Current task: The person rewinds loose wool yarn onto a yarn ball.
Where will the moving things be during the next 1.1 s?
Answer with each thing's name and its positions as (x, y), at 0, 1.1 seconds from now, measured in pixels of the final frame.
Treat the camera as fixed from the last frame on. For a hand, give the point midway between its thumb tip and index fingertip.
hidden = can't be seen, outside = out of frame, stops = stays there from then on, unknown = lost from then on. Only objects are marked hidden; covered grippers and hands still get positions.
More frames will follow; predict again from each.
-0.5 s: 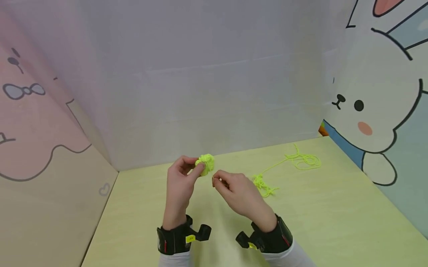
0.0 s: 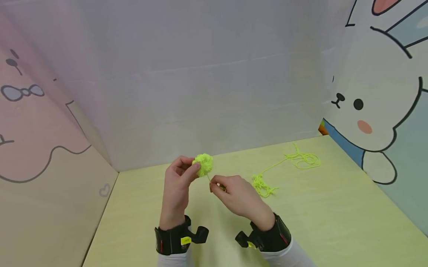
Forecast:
neon yellow yarn ball: (203, 165) (208, 179)
left hand: (198, 164) (206, 178)
right hand: (211, 188) (221, 176)

